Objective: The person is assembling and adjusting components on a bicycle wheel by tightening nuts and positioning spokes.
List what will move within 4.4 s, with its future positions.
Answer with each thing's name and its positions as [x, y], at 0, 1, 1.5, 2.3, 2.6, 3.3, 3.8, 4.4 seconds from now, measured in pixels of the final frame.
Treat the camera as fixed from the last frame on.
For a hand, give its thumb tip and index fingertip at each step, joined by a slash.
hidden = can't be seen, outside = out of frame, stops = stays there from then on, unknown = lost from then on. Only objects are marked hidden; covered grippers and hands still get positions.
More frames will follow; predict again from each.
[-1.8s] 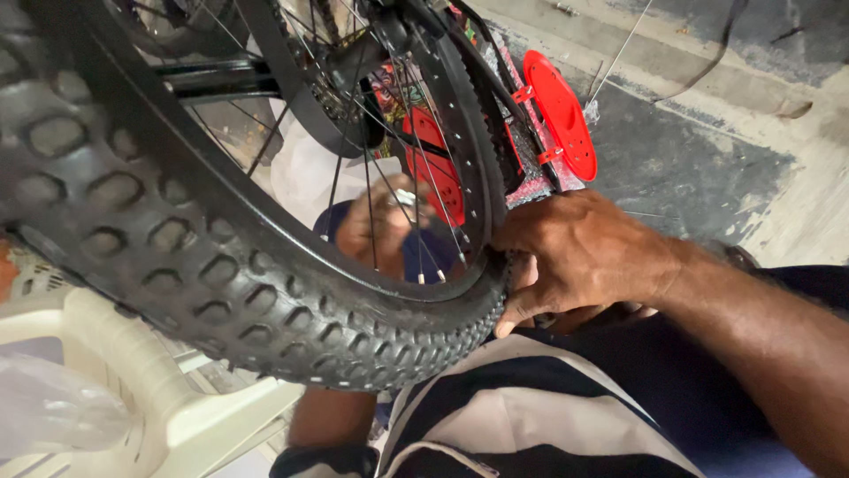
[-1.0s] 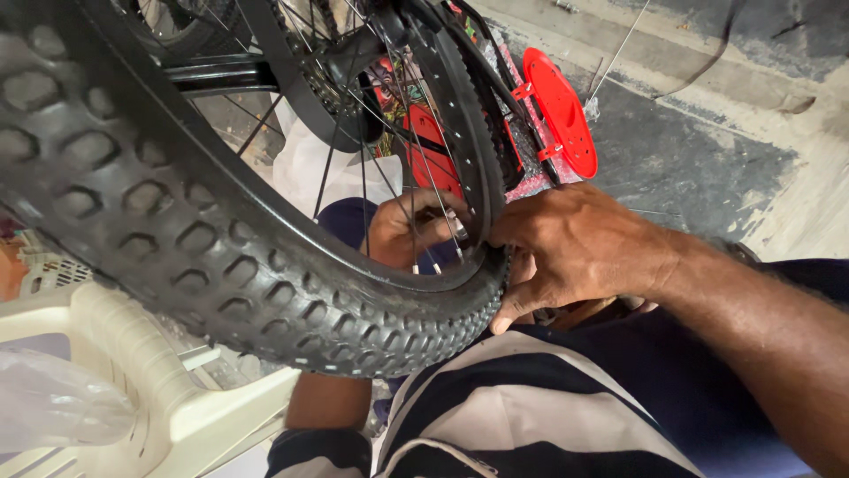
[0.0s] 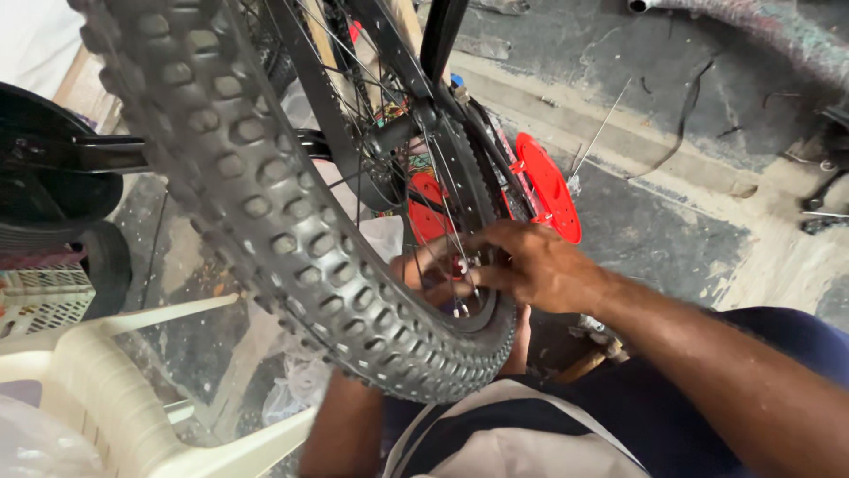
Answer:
black bicycle wheel with knobby tire: [312, 199] [342, 219] [340, 233] [364, 226] [365, 230] [359, 235] [516, 175] hidden
left hand: [460, 269]/[458, 227] [420, 298]/[437, 258] [285, 278]/[322, 236] [380, 310]/[424, 287] [391, 320]/[424, 295] [389, 394]/[381, 315] [444, 224]/[431, 209] [466, 196]/[448, 198]
right hand: [475, 282]/[468, 246] [488, 185]/[505, 164] [487, 187]/[505, 170] [486, 183]/[502, 167] [484, 185]/[502, 169] [485, 184]/[501, 168] [537, 177]/[542, 154] unknown

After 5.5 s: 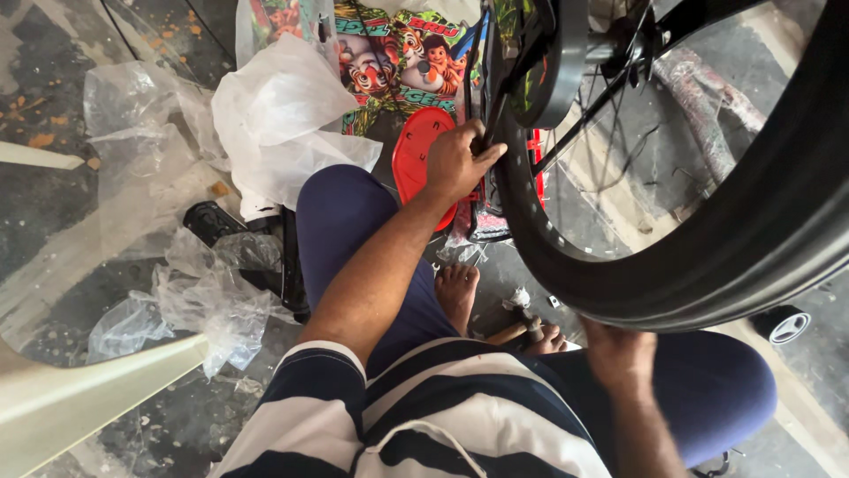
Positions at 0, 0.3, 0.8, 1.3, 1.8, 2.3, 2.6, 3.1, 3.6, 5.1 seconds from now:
black bicycle wheel with knobby tire: [677, 159] [679, 159] [668, 167] [668, 166] [675, 161] [686, 167] [678, 173] [669, 176] [675, 176] [676, 164]
round silver spoke wrench: hidden [747, 351] hidden hidden hidden [596, 253] [567, 210] [560, 215] [578, 248] hidden
left hand: [507, 147]/[482, 140] [505, 147]/[480, 139] [505, 148]/[481, 140] [503, 147]/[479, 141] [501, 152]/[485, 146] [556, 191]/[555, 169] [556, 176]/[534, 139] [553, 173]/[548, 165] [583, 228]/[558, 195] [599, 237]/[563, 216]
right hand: [585, 307]/[595, 295] [717, 331]/[715, 300] [536, 293]/[552, 279] [528, 297]/[552, 280] [560, 315]/[577, 300] [610, 239]/[588, 237] [570, 205]/[571, 196] [564, 208]/[565, 207] [564, 277]/[573, 235] [550, 307]/[564, 285]

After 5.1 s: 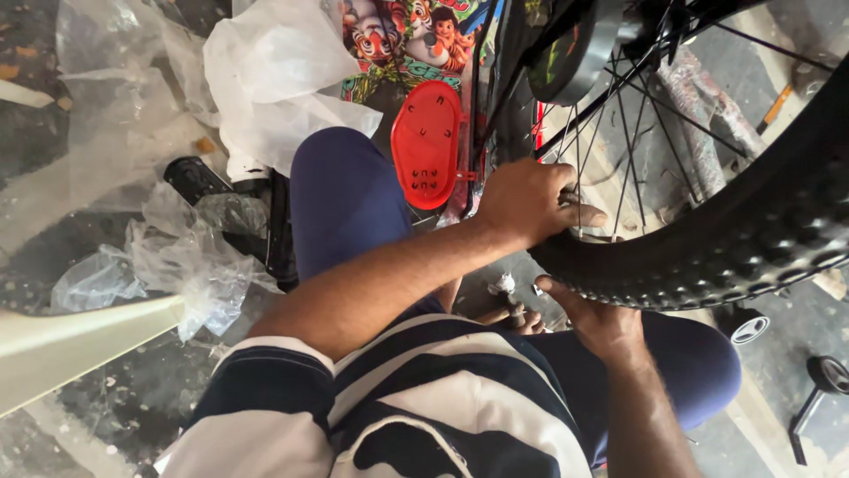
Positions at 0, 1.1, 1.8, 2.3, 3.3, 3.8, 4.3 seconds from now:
black bicycle wheel with knobby tire: [683, 153] [686, 164] [676, 150] [665, 153] [675, 157] [710, 144] [701, 151]
round silver spoke wrench: hidden hidden [580, 203] [614, 214] [577, 212] [593, 213] hidden
left hand: [599, 220]/[564, 198] [603, 232]/[613, 185] [564, 153]/[562, 137] [579, 169]/[575, 162] [570, 207]/[566, 172] [596, 219]/[611, 200] [595, 218]/[585, 201]
right hand: [543, 287]/[558, 266] [582, 301]/[605, 269] [595, 213]/[586, 185] [614, 211]/[617, 204] [584, 229]/[583, 198] [581, 300]/[630, 268] [568, 296]/[616, 266]

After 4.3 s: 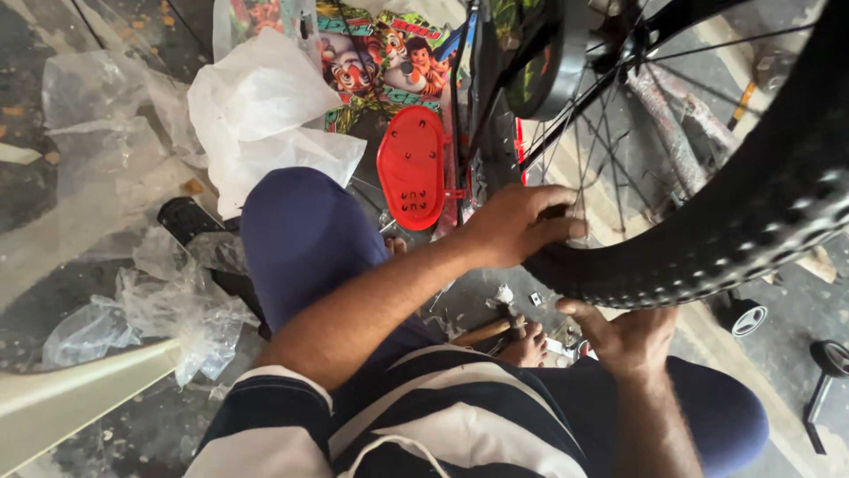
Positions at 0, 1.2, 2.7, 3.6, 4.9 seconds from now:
black bicycle wheel with knobby tire: [670, 153] [648, 164] [655, 165] [639, 161] [642, 166]
left hand: [578, 225]/[567, 209] [549, 204]/[546, 175] [567, 226]/[560, 180] [554, 186]/[534, 140] [556, 182]/[537, 144]
right hand: [560, 303]/[604, 269] [566, 306]/[612, 277] [639, 218]/[626, 206] [555, 198]/[550, 184] [545, 196]/[543, 175]

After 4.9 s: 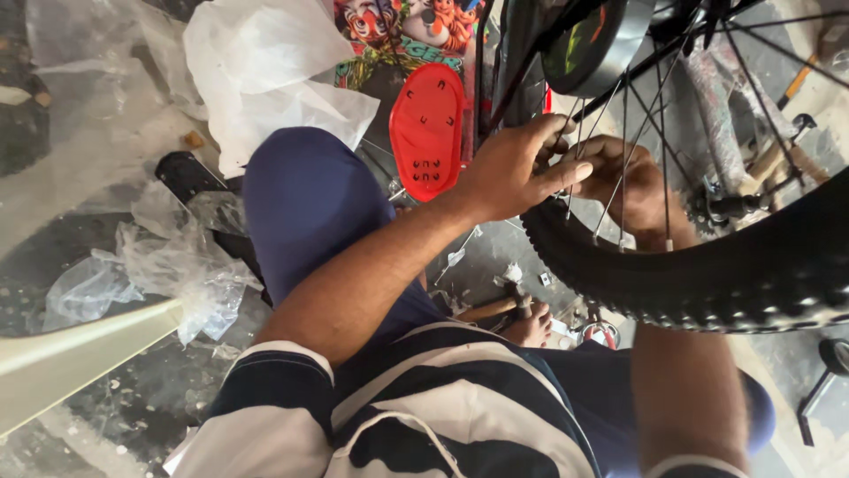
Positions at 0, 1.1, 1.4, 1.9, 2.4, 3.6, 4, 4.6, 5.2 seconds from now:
round silver spoke wrench: [573, 170] hidden hidden hidden [572, 166] [574, 194] [599, 191] [575, 184] [596, 170]
left hand: [588, 171]/[570, 124] [587, 172]/[569, 124] [586, 169]/[566, 121] [587, 173]/[569, 124] [587, 171]/[569, 128] [568, 140]/[553, 87] [563, 137]/[549, 97] [588, 206]/[569, 169] [588, 175]/[557, 91]
right hand: [572, 182]/[571, 158] [578, 178]/[575, 159] [571, 181]/[577, 167] [559, 191]/[588, 177] [568, 180]/[570, 154] [564, 207]/[589, 179] [579, 205]/[600, 185] [589, 178]/[587, 174] [603, 174]/[608, 161]

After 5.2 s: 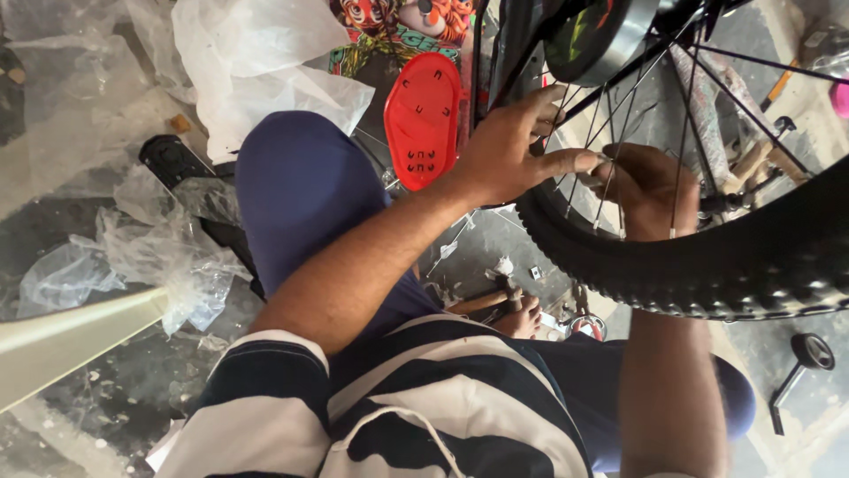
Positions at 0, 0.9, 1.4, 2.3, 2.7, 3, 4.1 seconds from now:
round silver spoke wrench: [593, 163] [571, 191] [576, 195] [571, 194] [574, 202] [594, 181] [566, 192]
left hand: [587, 168]/[556, 84] [587, 168]/[558, 90] [586, 166]/[558, 91] [587, 168]/[557, 91] [568, 121]/[563, 104] [575, 131]/[569, 125] [586, 145]/[578, 134]
right hand: [600, 167]/[605, 155] [574, 202]/[577, 186] [580, 209]/[590, 193] [568, 199]/[574, 183] [573, 217]/[590, 198] [641, 181]/[601, 161] [565, 212]/[575, 192]

